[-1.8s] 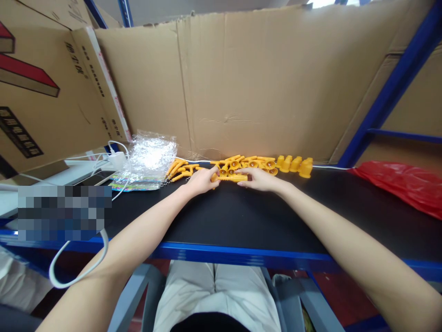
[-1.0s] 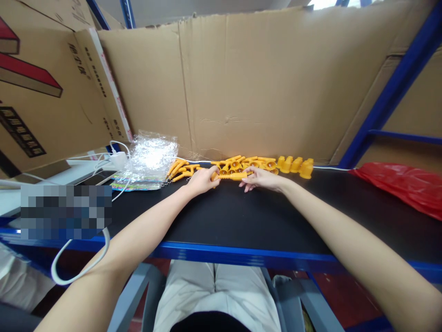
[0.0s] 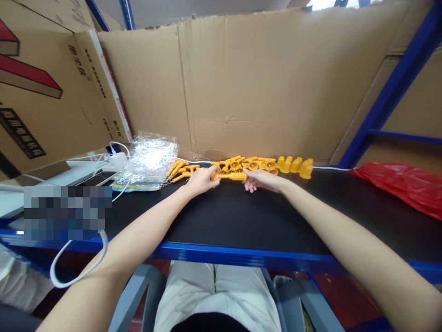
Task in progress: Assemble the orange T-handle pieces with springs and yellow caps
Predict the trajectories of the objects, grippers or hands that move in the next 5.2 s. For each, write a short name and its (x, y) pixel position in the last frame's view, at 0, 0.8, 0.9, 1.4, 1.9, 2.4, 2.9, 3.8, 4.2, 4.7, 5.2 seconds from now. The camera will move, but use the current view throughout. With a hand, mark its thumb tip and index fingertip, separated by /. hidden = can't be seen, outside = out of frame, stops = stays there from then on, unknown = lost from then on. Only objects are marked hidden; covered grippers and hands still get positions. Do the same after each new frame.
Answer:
orange T-handle corkscrew: (221, 176) (221, 177) (221, 177) (221, 177) (221, 177) (221, 177) (223, 167) (220, 162) hidden hidden hidden
yellow plastic cap: (238, 176) (238, 177) (238, 177) (236, 177) (235, 177) (235, 177) (238, 165) (233, 165) hidden hidden hidden
orange T-handle corkscrew: hidden hidden hidden hidden hidden hidden (196, 172) (197, 174) (206, 179) (207, 179) (212, 182)
yellow plastic cap: (306, 169) (306, 169) (306, 169) (306, 169) (306, 169) (306, 169) (306, 169) (306, 169) (306, 169) (305, 169) (272, 177)
left hand: (219, 180)/(219, 174) (218, 180)/(218, 174) (218, 180)/(218, 174) (218, 180)/(218, 174) (218, 180)/(218, 174) (218, 179)/(218, 174) (203, 170)/(207, 168) (202, 179)/(205, 176) (206, 178)/(211, 178) (200, 180)/(210, 176) (207, 180)/(212, 178)
right hand: (242, 169)/(246, 184) (241, 170)/(245, 183) (242, 169)/(245, 182) (241, 176)/(241, 181) (240, 178)/(239, 180) (240, 176)/(239, 181) (242, 166)/(244, 162) (225, 164)/(224, 161) (229, 162)/(228, 151) (300, 172)/(300, 168) (266, 174)/(267, 169)

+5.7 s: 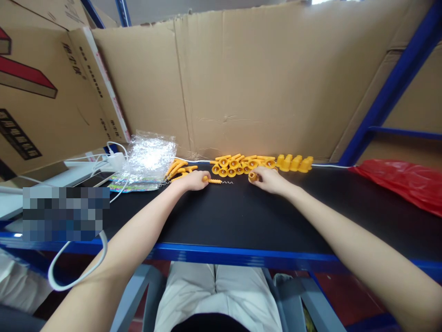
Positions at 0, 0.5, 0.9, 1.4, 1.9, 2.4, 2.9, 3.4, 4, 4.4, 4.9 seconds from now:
orange T-handle corkscrew: (213, 181) (213, 181) (221, 177) stops
yellow plastic cap: (254, 176) (241, 182) (241, 179) stops
left hand: (207, 183)/(210, 180) (207, 182)/(210, 180) (217, 183)/(219, 176) (221, 183)/(221, 175) stops
right hand: (252, 181)/(251, 179) (245, 186)/(241, 180) (242, 183)/(237, 177) (244, 182)/(239, 173) (245, 172)/(245, 176) (244, 177)/(245, 179) (245, 181)/(243, 174) (244, 173)/(246, 182) (244, 179)/(244, 177) (244, 177)/(245, 181) (244, 175)/(247, 184)

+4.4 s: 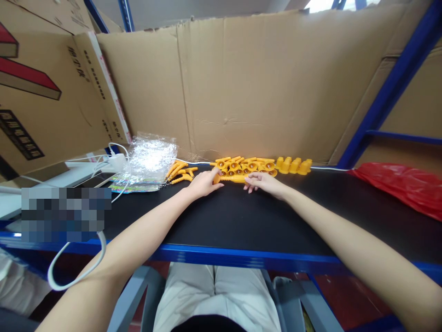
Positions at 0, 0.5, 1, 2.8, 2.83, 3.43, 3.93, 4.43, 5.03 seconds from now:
orange T-handle corkscrew: (222, 178) (222, 179) (226, 168) hidden hidden hidden hidden hidden hidden
yellow plastic cap: (239, 179) (239, 179) (244, 169) hidden hidden hidden hidden hidden hidden
yellow plastic cap: hidden hidden hidden hidden hidden (289, 171) (269, 179) (252, 180) (251, 173)
left hand: (222, 185)/(220, 176) (223, 186)/(221, 176) (202, 169)/(205, 165) (206, 180)/(211, 176) (205, 180)/(211, 176) (205, 180)/(211, 176) (207, 174)/(206, 176) (214, 188)/(208, 183) (213, 187)/(208, 183)
right hand: (244, 179)/(245, 183) (244, 177)/(247, 186) (251, 167)/(251, 171) (279, 160)/(281, 152) (281, 162)/(283, 155) (288, 170)/(287, 168) (267, 175)/(270, 180) (254, 175)/(249, 170) (251, 178)/(249, 171)

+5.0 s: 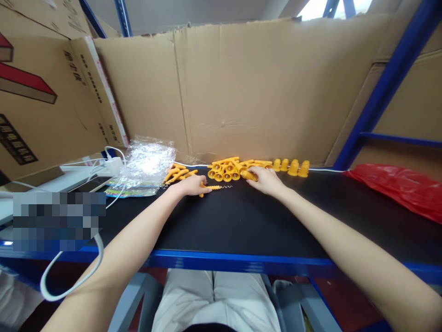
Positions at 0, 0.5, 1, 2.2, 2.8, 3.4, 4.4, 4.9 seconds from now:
orange T-handle corkscrew: (211, 188) (211, 188) (211, 188) (215, 189) (219, 185) (219, 182) stops
yellow plastic cap: (249, 175) (247, 183) (238, 185) (243, 186) (236, 185) (236, 183) (235, 180) (238, 177)
left hand: (211, 190)/(206, 186) (211, 190)/(206, 186) (211, 190)/(206, 186) (215, 190)/(210, 187) (220, 188)/(215, 181) (219, 185)/(215, 179) (220, 183)/(215, 177) (220, 182)/(215, 176)
right hand: (249, 180)/(247, 173) (252, 189)/(246, 181) (244, 189)/(236, 182) (247, 189)/(240, 184) (238, 185)/(235, 182) (240, 180)/(240, 182) (241, 181)/(241, 178) (241, 183)/(244, 176)

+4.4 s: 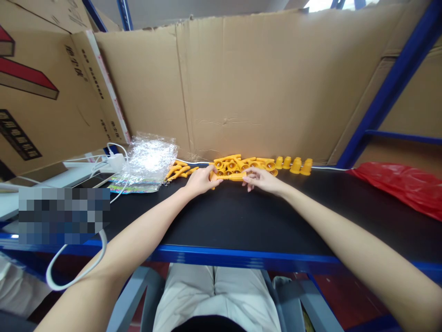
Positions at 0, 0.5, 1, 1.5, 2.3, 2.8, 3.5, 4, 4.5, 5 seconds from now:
yellow plastic cap: (237, 177) (240, 174) (242, 176) (244, 181) (249, 183) (240, 177) stops
left hand: (221, 180)/(217, 174) (222, 179)/(217, 173) (225, 180)/(221, 177) (226, 182)/(223, 178) (229, 183)/(226, 177) (226, 181)/(218, 180) (227, 182)/(223, 178) stops
right hand: (243, 178)/(243, 175) (243, 180)/(246, 173) (241, 180)/(244, 177) (238, 187)/(241, 186) (239, 176)/(245, 189) (237, 182)/(235, 176) (237, 186)/(243, 187) (238, 187)/(242, 187) (238, 185)/(234, 178) (238, 184)/(235, 182)

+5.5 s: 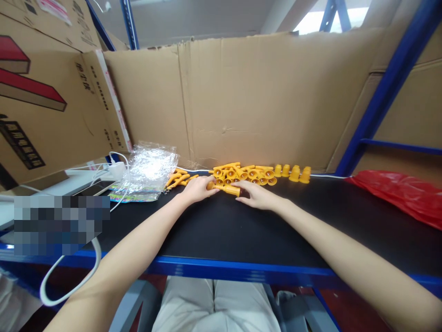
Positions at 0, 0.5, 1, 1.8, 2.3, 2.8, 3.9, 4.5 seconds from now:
orange T-handle corkscrew: (217, 186) (234, 152) (243, 166) hidden hidden hidden hidden hidden
yellow plastic cap: (232, 190) (247, 166) (255, 174) hidden hidden hidden hidden hidden
orange T-handle corkscrew: hidden hidden (188, 179) (187, 179) (196, 189) (203, 191) (213, 191) (220, 189)
yellow plastic cap: (278, 171) (278, 171) (278, 171) (279, 171) (280, 172) hidden (244, 187) (238, 189)
left hand: (219, 189)/(216, 184) (200, 179)/(199, 165) (197, 185)/(192, 173) (188, 180)/(193, 173) (194, 185)/(199, 183) (196, 190)/(202, 188) (209, 193)/(209, 191) (215, 192)/(216, 187)
right hand: (237, 199)/(229, 185) (244, 173)/(245, 162) (245, 168)/(246, 161) (260, 158)/(259, 153) (282, 173)/(277, 168) unknown

